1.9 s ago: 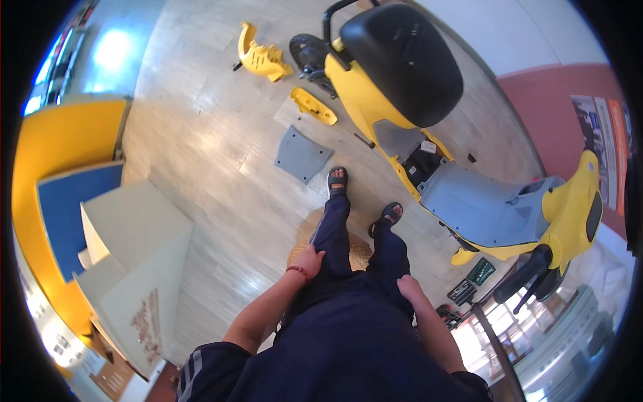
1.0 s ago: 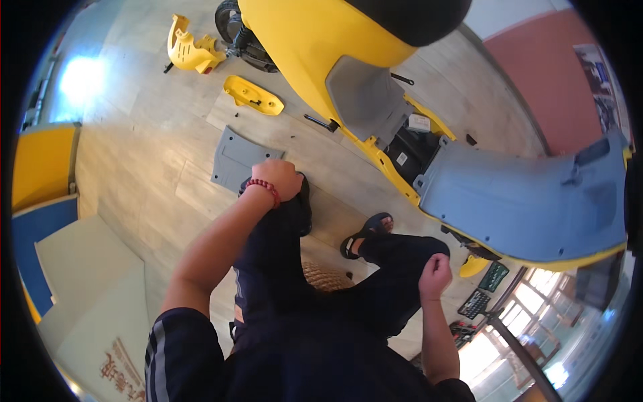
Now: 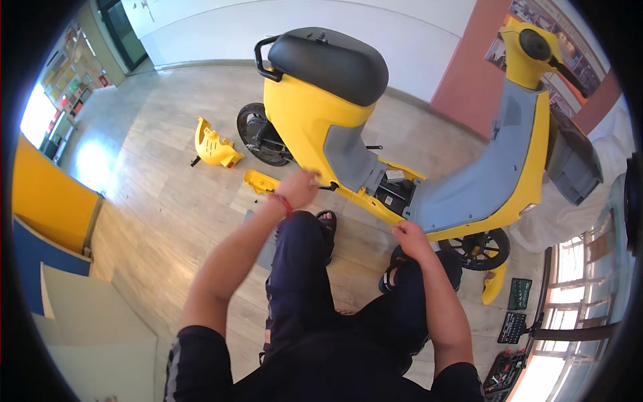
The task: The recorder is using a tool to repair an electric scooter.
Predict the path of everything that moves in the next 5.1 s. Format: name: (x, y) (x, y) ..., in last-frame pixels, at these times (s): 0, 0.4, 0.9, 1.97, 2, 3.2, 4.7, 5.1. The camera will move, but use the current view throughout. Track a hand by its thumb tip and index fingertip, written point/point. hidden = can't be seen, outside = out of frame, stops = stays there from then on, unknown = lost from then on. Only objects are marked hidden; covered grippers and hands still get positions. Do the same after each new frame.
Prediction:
black L-shaped screwdriver wrench: (311, 38) hidden hidden (442, 172) (442, 173) (444, 176) (436, 180) (431, 185)
left hand: (315, 185)/(316, 177) (334, 30)/(327, 29) (327, 38)/(314, 36) (406, 248)/(406, 245) (403, 254)/(402, 253) (404, 268)/(401, 267) unknown
right hand: (393, 231)/(394, 232) (377, 229)/(377, 229) (377, 245)/(376, 244) (436, 179)/(435, 185) (438, 181)/(436, 186) (443, 184)/(443, 180) (436, 180)/(437, 178) (433, 185)/(433, 181)

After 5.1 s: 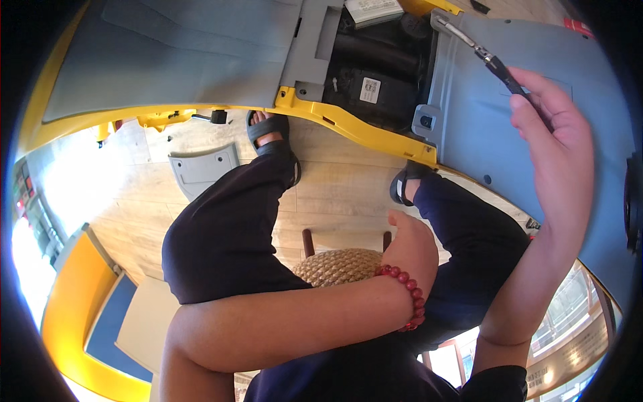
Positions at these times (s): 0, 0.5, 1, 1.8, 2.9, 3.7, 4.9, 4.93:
black L-shaped screwdriver wrench: (496, 67) (446, 85) (406, 97) (408, 80) (385, 90) (380, 102) (377, 107) (374, 106)
left hand: (415, 254)/(411, 234) (410, 253)/(405, 232) (406, 248)/(401, 226) (408, 253)/(403, 230) (402, 250)/(398, 227) (403, 247)/(399, 225) (413, 255)/(411, 232) (411, 257)/(409, 233)
right hand: (515, 98)/(509, 71) (465, 104)/(467, 94) (423, 107)/(420, 95) (439, 76)/(430, 82) (401, 88)/(403, 79) (379, 102)/(386, 105) (381, 107)/(390, 123) (379, 106)/(388, 120)

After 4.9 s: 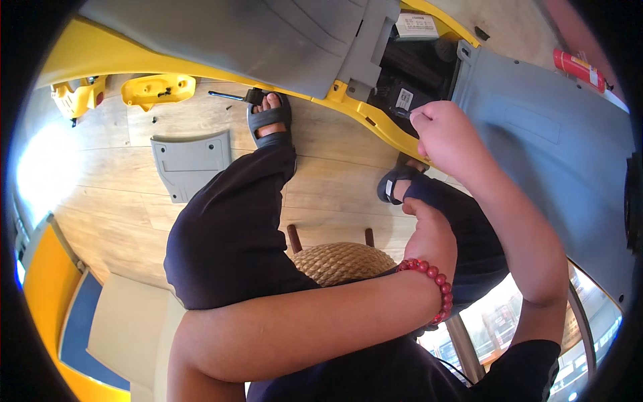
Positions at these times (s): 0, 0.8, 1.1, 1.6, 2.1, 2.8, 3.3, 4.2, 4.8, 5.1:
black L-shaped screwdriver wrench: (407, 115) (403, 119) (398, 123) (404, 117) (405, 114) (402, 111) (409, 124) (449, 127) (449, 112) (433, 103)
left hand: (428, 246)/(423, 227) (420, 250)/(416, 231) (424, 249)/(418, 230) (427, 244)/(419, 225) (428, 242)/(420, 224) (427, 244)/(422, 226) (428, 244)/(422, 226) (428, 248)/(424, 229) (412, 244)/(406, 226) (408, 244)/(400, 229)
right hand: (414, 116)/(416, 128) (416, 132)/(413, 120) (412, 135)/(410, 128) (419, 126)/(421, 132) (411, 122)/(411, 118) (421, 120)/(421, 116) (416, 127)/(417, 122) (467, 127)/(452, 127) (461, 124)/(456, 111) (448, 111)/(449, 107)

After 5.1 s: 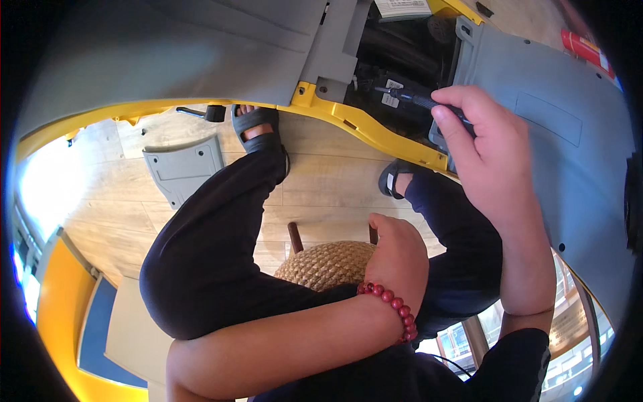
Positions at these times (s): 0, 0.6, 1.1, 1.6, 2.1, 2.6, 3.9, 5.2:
black L-shaped screwdriver wrench: (423, 102) (401, 114) (401, 113) (402, 113) (381, 114) (381, 107) (391, 110) (384, 111)
left hand: (403, 256)/(395, 239) (412, 248)/(405, 227) (418, 249)/(410, 228) (419, 251)/(410, 229) (420, 251)/(410, 230) (421, 251)/(410, 230) (421, 253)/(413, 234) (418, 256)/(416, 228)
right hand: (442, 112)/(444, 105) (417, 120)/(422, 116) (418, 120)/(420, 116) (416, 120)/(418, 112) (403, 137)/(412, 133) (399, 126)/(399, 108) (407, 105)/(430, 120) (408, 127)/(416, 119)

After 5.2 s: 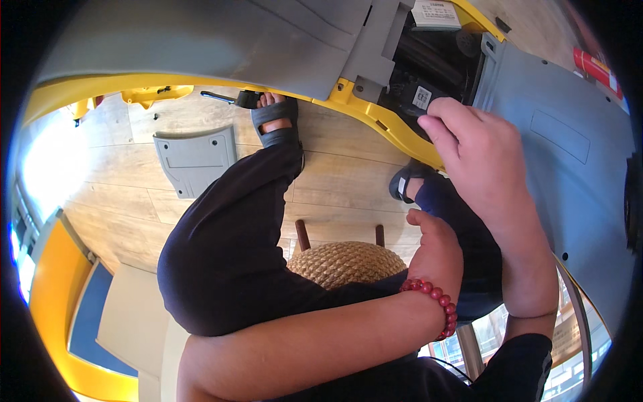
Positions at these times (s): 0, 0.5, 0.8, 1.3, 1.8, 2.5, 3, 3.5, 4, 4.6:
black L-shaped screwdriver wrench: (414, 114) (436, 123) (431, 118) (428, 123) (434, 119) (439, 120) (435, 121) (485, 111) (499, 126) (493, 127)
right hand: (436, 131)/(445, 125) (442, 136)/(442, 124) (448, 133)/(437, 114) (452, 150)/(442, 122) (457, 141)/(452, 113) (448, 131)/(464, 142) (467, 141)/(457, 119) (516, 133)/(512, 116) (524, 138)/(523, 137) (542, 142)/(522, 146)

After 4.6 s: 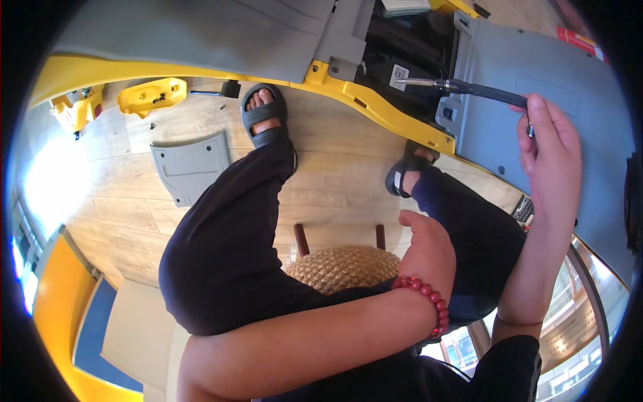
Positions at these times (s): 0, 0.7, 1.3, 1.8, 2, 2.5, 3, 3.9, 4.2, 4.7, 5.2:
black L-shaped screwdriver wrench: (477, 90) (544, 94) (582, 138) hidden hidden hidden hidden hidden hidden hidden hidden
small metal tool bit: (530, 131) hidden hidden hidden (539, 218) (539, 160) (541, 176) (542, 180) (540, 179) (544, 180) (546, 188)
left hand: (429, 253)/(422, 230) (518, 170)/(509, 134) (579, 173)/(564, 147) unknown
right hand: (531, 95)/(512, 106) (574, 123)/(542, 116) (568, 201)/(581, 138) unknown

